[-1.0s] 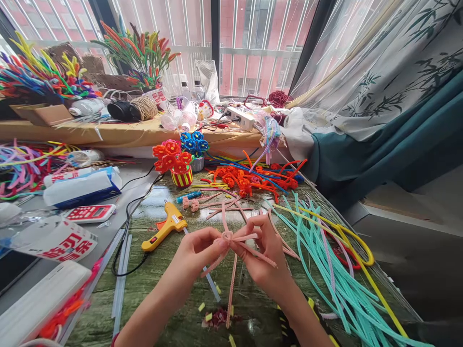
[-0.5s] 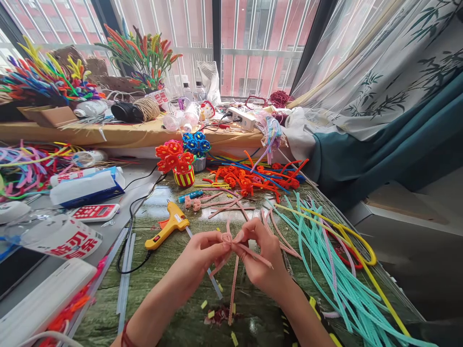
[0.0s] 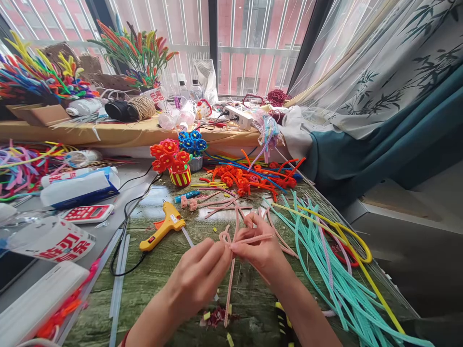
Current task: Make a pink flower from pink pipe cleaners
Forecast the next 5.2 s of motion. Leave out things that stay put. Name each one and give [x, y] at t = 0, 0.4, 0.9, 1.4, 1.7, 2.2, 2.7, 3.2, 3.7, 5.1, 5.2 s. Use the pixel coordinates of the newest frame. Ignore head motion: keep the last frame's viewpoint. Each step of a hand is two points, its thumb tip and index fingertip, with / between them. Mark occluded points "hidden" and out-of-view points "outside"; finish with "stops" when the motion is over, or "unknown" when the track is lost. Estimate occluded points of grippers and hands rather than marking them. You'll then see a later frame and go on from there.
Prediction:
pink pipe cleaner flower: [231, 246] [233, 245] [235, 248] [239, 234] [231, 237] [231, 232] [227, 232] [227, 234] [225, 240] [228, 229] [228, 229]
left hand: [228, 261]/[236, 259] [227, 263]/[234, 254] [222, 285]/[241, 267] [216, 238]/[225, 235] [231, 242]/[228, 247] [231, 240]/[231, 242] [228, 238]/[226, 239] [228, 238]/[228, 240] [223, 232]/[224, 234] [228, 239]/[228, 241] [229, 239]/[228, 242]
right hand: [231, 247]/[249, 232] [235, 248]/[247, 227] [236, 249]/[246, 228] [237, 233]/[251, 227] [229, 237]/[244, 229] [229, 233]/[240, 222] [223, 241]/[225, 242] [224, 242]/[225, 246] [224, 248]/[225, 252] [225, 235]/[225, 244] [225, 235]/[225, 244]

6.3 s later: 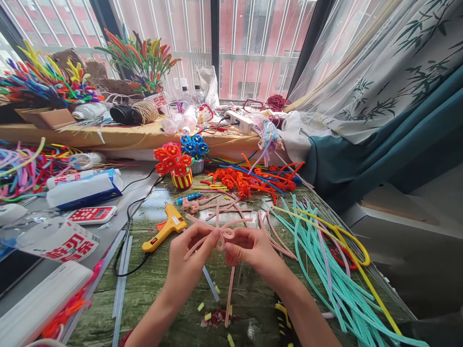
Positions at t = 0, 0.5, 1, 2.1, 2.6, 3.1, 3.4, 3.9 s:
pink pipe cleaner flower: [220, 232] [219, 228] [227, 225] [216, 232] stops
left hand: [222, 235]/[221, 242] [219, 232]/[220, 237] [226, 252]/[230, 232] [220, 235]/[219, 248] stops
right hand: [222, 247]/[221, 250] [213, 253]/[215, 253] [230, 229]/[228, 242] [224, 243]/[222, 238] [225, 241]/[225, 238] stops

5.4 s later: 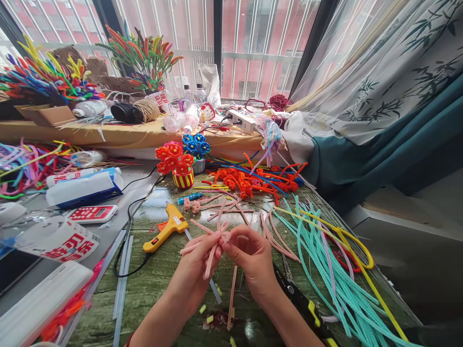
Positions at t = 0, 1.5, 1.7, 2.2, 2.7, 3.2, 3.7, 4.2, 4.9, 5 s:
pink pipe cleaner flower: [221, 235] [222, 236] [222, 235] [223, 237] [217, 232] [221, 232] [230, 235] [233, 251] [226, 233] [227, 233]
left hand: [224, 234]/[221, 248] [224, 236]/[225, 246] [225, 236]/[226, 248] [227, 238]/[228, 251] [221, 232]/[222, 244] [224, 236]/[223, 254] [234, 239]/[236, 247] [237, 240]/[240, 238] [222, 228]/[224, 233] [223, 229]/[224, 234]
right hand: [222, 246]/[227, 242] [231, 240]/[228, 250] [230, 240]/[230, 250] [234, 240]/[232, 252] [226, 239]/[227, 235] [235, 237]/[227, 232] [231, 233]/[229, 236] [229, 250]/[236, 256] [237, 233]/[224, 234] [233, 238]/[223, 233]

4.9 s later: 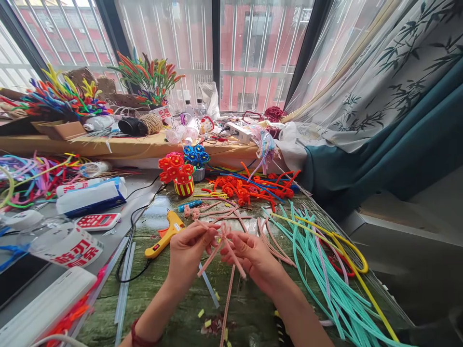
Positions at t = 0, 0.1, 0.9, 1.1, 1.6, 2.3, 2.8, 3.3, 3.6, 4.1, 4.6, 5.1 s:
pink pipe cleaner flower: [223, 237] [223, 237] [218, 236] [220, 237] [225, 237] [226, 241] [226, 240] [226, 241] [226, 240] [233, 235] [228, 236] [227, 238]
left hand: [219, 232]/[220, 237] [220, 233]/[220, 238] [208, 225]/[209, 238] [211, 225]/[211, 237] [213, 231]/[217, 237] [224, 248]/[219, 262] [226, 245]/[220, 257] [224, 245]/[221, 257] [224, 244]/[222, 256] [229, 240]/[226, 245] [217, 240]/[225, 242] [217, 240]/[225, 242]
right hand: [233, 237]/[222, 238] [229, 241]/[221, 238] [237, 240]/[220, 234] [227, 248]/[218, 237] [227, 239]/[222, 240] [228, 241]/[225, 240] [226, 242]/[225, 238] [225, 245]/[227, 240] [225, 245]/[227, 245] [232, 239]/[237, 231] [229, 239]/[231, 236] [227, 241]/[230, 239]

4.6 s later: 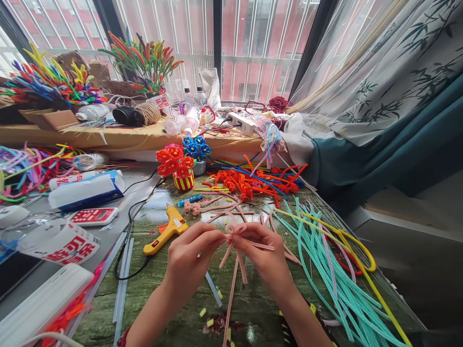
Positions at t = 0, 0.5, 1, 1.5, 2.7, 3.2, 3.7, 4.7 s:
pink pipe cleaner flower: [232, 235] [231, 237] [235, 235] [229, 237] [232, 244] [234, 236] [231, 236] [237, 248]
left hand: [220, 238]/[228, 241] [220, 239]/[229, 242] [228, 236]/[226, 240] [230, 239]/[228, 248] [229, 269]/[234, 264] [224, 234]/[227, 241] [234, 241]/[231, 244] [231, 269]/[242, 262]
right hand: [233, 238]/[235, 234] [231, 241]/[234, 237] [234, 239]/[239, 236] [227, 243]/[226, 238] [231, 248]/[233, 246] [236, 237]/[237, 234] [231, 240]/[231, 238] [237, 252]/[240, 255]

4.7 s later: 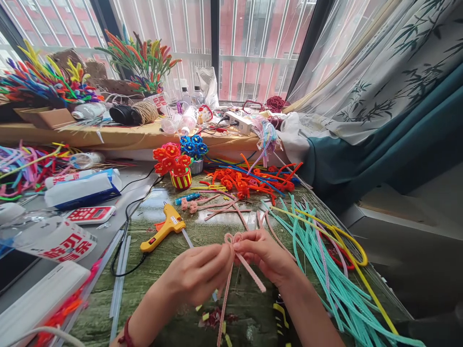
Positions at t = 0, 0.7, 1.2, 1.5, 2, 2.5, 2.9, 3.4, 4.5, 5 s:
pink pipe cleaner flower: [232, 244] [226, 234] [225, 237] [225, 235] [222, 229] [223, 236] [226, 236] [227, 236] [223, 234] [225, 232]
left hand: [225, 264]/[237, 257] [230, 239]/[228, 241] [226, 239]/[223, 242] [221, 232]/[221, 237] [220, 230]/[219, 238] [222, 239]/[219, 240] [222, 249]/[225, 247] [229, 244]/[221, 259] [223, 236]/[217, 251] [227, 233]/[226, 239]
right hand: [232, 247]/[235, 251] [225, 238]/[226, 234] [227, 237]/[228, 235] [228, 236]/[230, 233] [242, 220]/[233, 223] [222, 240]/[220, 240] [227, 236]/[225, 242] [226, 235]/[224, 240] [222, 240]/[223, 237] [228, 236]/[227, 232]

